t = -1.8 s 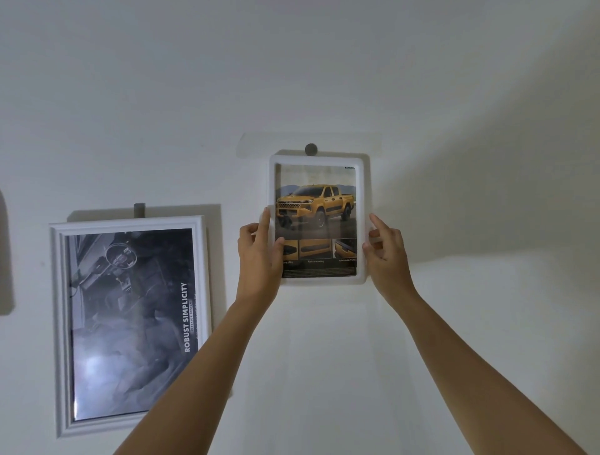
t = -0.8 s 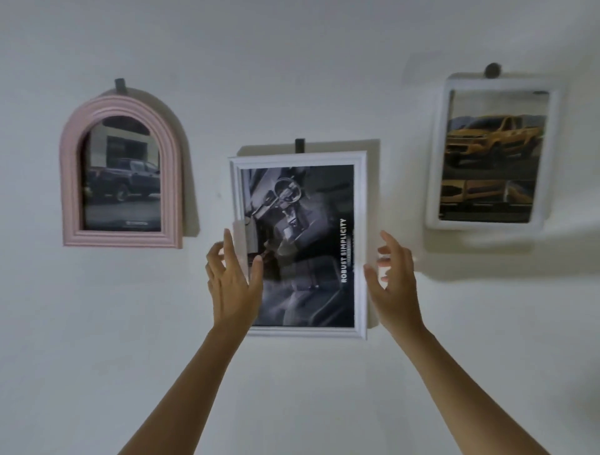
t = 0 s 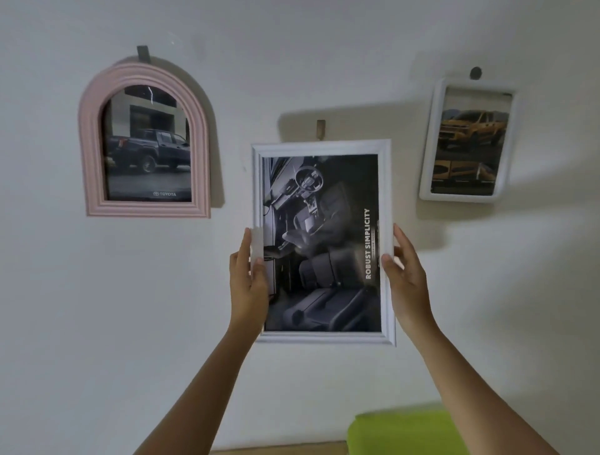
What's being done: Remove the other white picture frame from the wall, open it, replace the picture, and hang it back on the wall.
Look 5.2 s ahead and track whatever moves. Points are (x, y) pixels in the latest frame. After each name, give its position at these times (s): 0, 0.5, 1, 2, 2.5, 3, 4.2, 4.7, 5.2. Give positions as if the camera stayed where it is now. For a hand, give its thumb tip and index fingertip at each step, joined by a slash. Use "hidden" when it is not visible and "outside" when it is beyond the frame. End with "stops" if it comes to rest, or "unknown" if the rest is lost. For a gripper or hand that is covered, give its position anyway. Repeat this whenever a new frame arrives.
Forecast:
large white picture frame: (322, 243) outside outside outside outside outside outside outside outside
double-sided car picture: (322, 243) outside outside hidden hidden hidden hidden hidden hidden
left hand: (258, 256)/(247, 228) (303, 447)/(285, 405) outside/(282, 404) outside outside outside outside stops
right hand: (381, 252)/(391, 224) outside/(456, 441) outside outside outside outside outside outside outside

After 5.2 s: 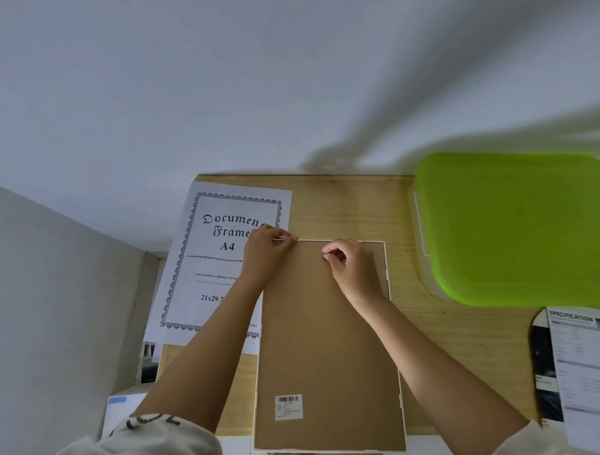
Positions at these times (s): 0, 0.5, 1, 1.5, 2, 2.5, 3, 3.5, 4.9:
large white picture frame: (329, 340) (326, 337) (322, 340) (321, 340) (327, 338) (334, 337) (340, 340) (345, 344) (335, 344)
brown cardboard backing board: (329, 340) (326, 337) (323, 340) (324, 335) (330, 332) (337, 331) (342, 333) (343, 340) (331, 340)
left hand: (294, 236)/(293, 238) (291, 234)/(292, 238) (265, 266)/(262, 249) (252, 337)/(255, 317) (257, 337)/(260, 317) (262, 340)/(267, 316) (268, 342)/(274, 318) (273, 342)/(277, 318) (281, 344)/(269, 323)
right hand: (333, 255)/(324, 254) (337, 255)/(324, 255) (332, 257)/(321, 258) (327, 255)/(321, 254) (332, 253)/(324, 249) (338, 253)/(330, 249) (346, 256)/(338, 251) (349, 257)/(342, 252) (335, 259)/(333, 252)

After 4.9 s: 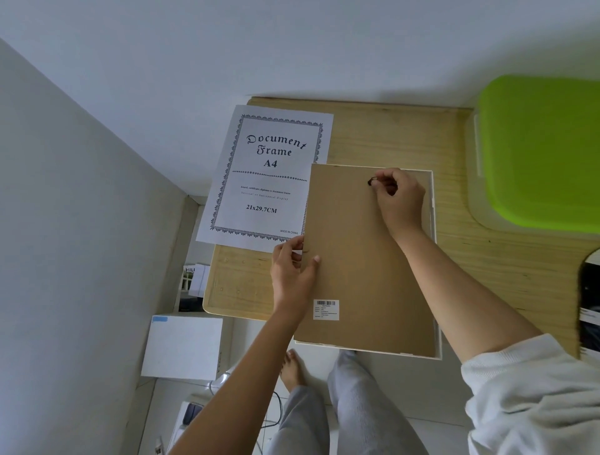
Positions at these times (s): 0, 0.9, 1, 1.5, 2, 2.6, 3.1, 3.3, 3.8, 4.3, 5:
large white picture frame: (369, 259) (369, 255) (368, 255) (366, 255) (357, 254) (347, 252) stops
brown cardboard backing board: (366, 258) (359, 256) (358, 256) (323, 249) (365, 267) (540, 372) (492, 327) (481, 325) (475, 323) (492, 326) (492, 326)
double-sided car picture: hidden hidden hidden (388, 276) (388, 276) (388, 276) (388, 276) (388, 276) (388, 276) (388, 276) (341, 261)
left hand: (317, 255)/(306, 235) (311, 254)/(305, 228) (306, 252)/(301, 222) (269, 249)/(262, 217) (297, 265)/(296, 225) (504, 357)/(484, 305) (460, 330)/(435, 294) (463, 328)/(439, 291) (492, 343)/(460, 295) (363, 294)/(337, 256) (304, 294)/(280, 252)
right hand: (377, 183)/(375, 176) (433, 261)/(430, 241) (431, 260)/(429, 240) (430, 257)/(430, 240) (459, 273)/(459, 256) outside outside (567, 357)/(587, 326) (521, 354)/(534, 319) (412, 329)/(435, 292) (344, 296)/(388, 279)

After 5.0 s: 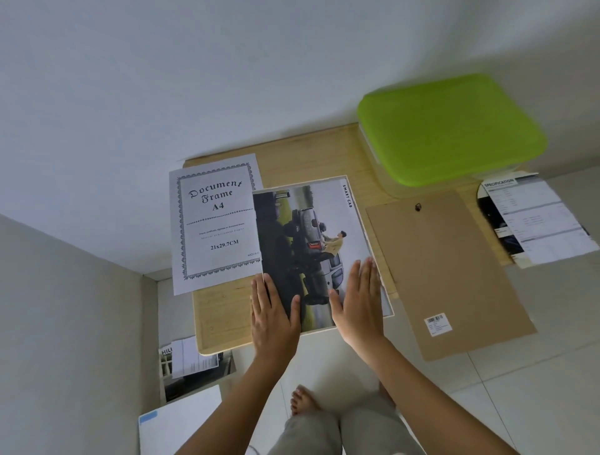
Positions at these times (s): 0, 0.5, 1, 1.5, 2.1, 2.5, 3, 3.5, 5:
double-sided car picture: (316, 255) (313, 254) (311, 253) (319, 250) (343, 228) (489, 242) (548, 250) (534, 243) hidden
left hand: (297, 296)/(264, 273) (298, 296)/(264, 274) (298, 295)/(265, 274) (299, 295)/(266, 273) (322, 281)/(290, 264) (453, 270)/(431, 246) (527, 274)/(505, 253) (531, 268)/(509, 246) (191, 259)/(171, 247)
right hand: (329, 286)/(357, 261) (332, 284)/(359, 255) (336, 281)/(358, 254) (360, 262)/(366, 238) (407, 247)/(409, 206) (575, 257)/(577, 218) outside outside (254, 238)/(254, 219)

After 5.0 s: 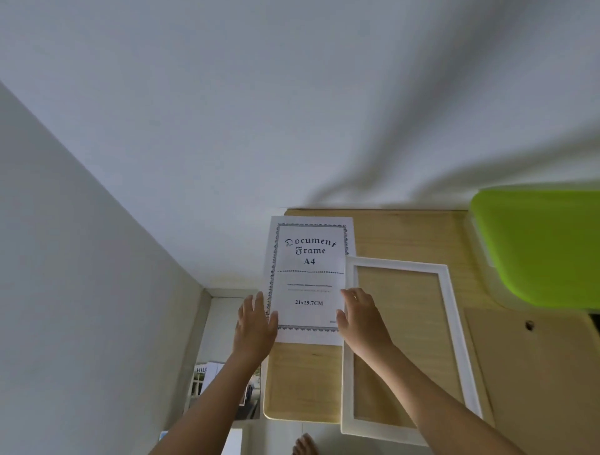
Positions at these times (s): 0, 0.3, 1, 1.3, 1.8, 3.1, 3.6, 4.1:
large white picture frame: (407, 342) (407, 342) (407, 341) (405, 338) (410, 344) (410, 344) (404, 340) (383, 333)
Document Frame A4 paper sheet: (308, 277) (308, 277) (301, 275) (272, 282) (310, 300) (401, 338) (399, 338) (379, 332)
left hand: (274, 309)/(258, 290) (273, 294)/(261, 275) (257, 290)/(252, 273) (230, 301)/(221, 284) (300, 270)/(297, 244) (390, 374)/(366, 348) (375, 364)/(348, 328) (353, 358)/(327, 325)
right hand: (341, 308)/(342, 287) (344, 311)/(343, 291) (344, 309)/(342, 287) (344, 309)/(343, 287) (343, 239)/(338, 221) (447, 333)/(450, 304) (437, 335)/(443, 308) (415, 333)/(422, 304)

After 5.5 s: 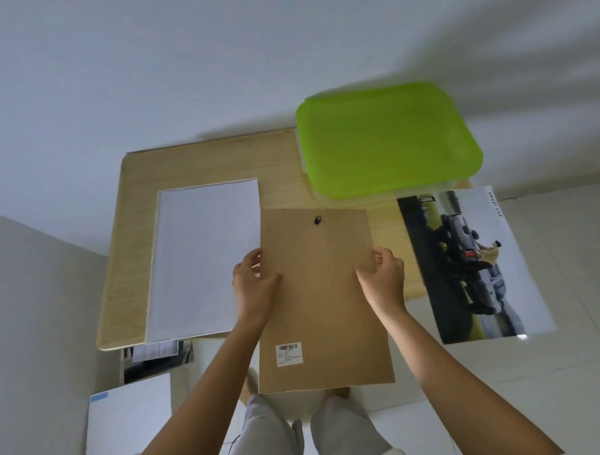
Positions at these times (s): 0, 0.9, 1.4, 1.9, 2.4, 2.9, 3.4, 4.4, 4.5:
large white picture frame: (206, 258) (206, 258) (206, 258) (206, 258) (206, 252) (204, 252) (206, 251) (198, 247) (197, 247)
brown cardboard backing board: (322, 296) (163, 251) (160, 248) (165, 248) (160, 251) (157, 254) (158, 250) (147, 249) (146, 249)
left hand: (278, 272)/(262, 249) (170, 248)/(155, 233) (176, 246)/(155, 226) (184, 246)/(157, 226) (177, 267)/(149, 243) (186, 280)/(147, 241) (186, 267)/(153, 239) (166, 306)/(149, 262) (164, 309)/(149, 263)
right hand: (361, 266)/(373, 247) (249, 235)/(257, 219) (249, 233)/(260, 214) (242, 228)/(254, 207) (244, 241)/(261, 218) (241, 240)/(258, 216) (242, 235)/(255, 214) (226, 280)/(252, 231) (226, 290)/(253, 235)

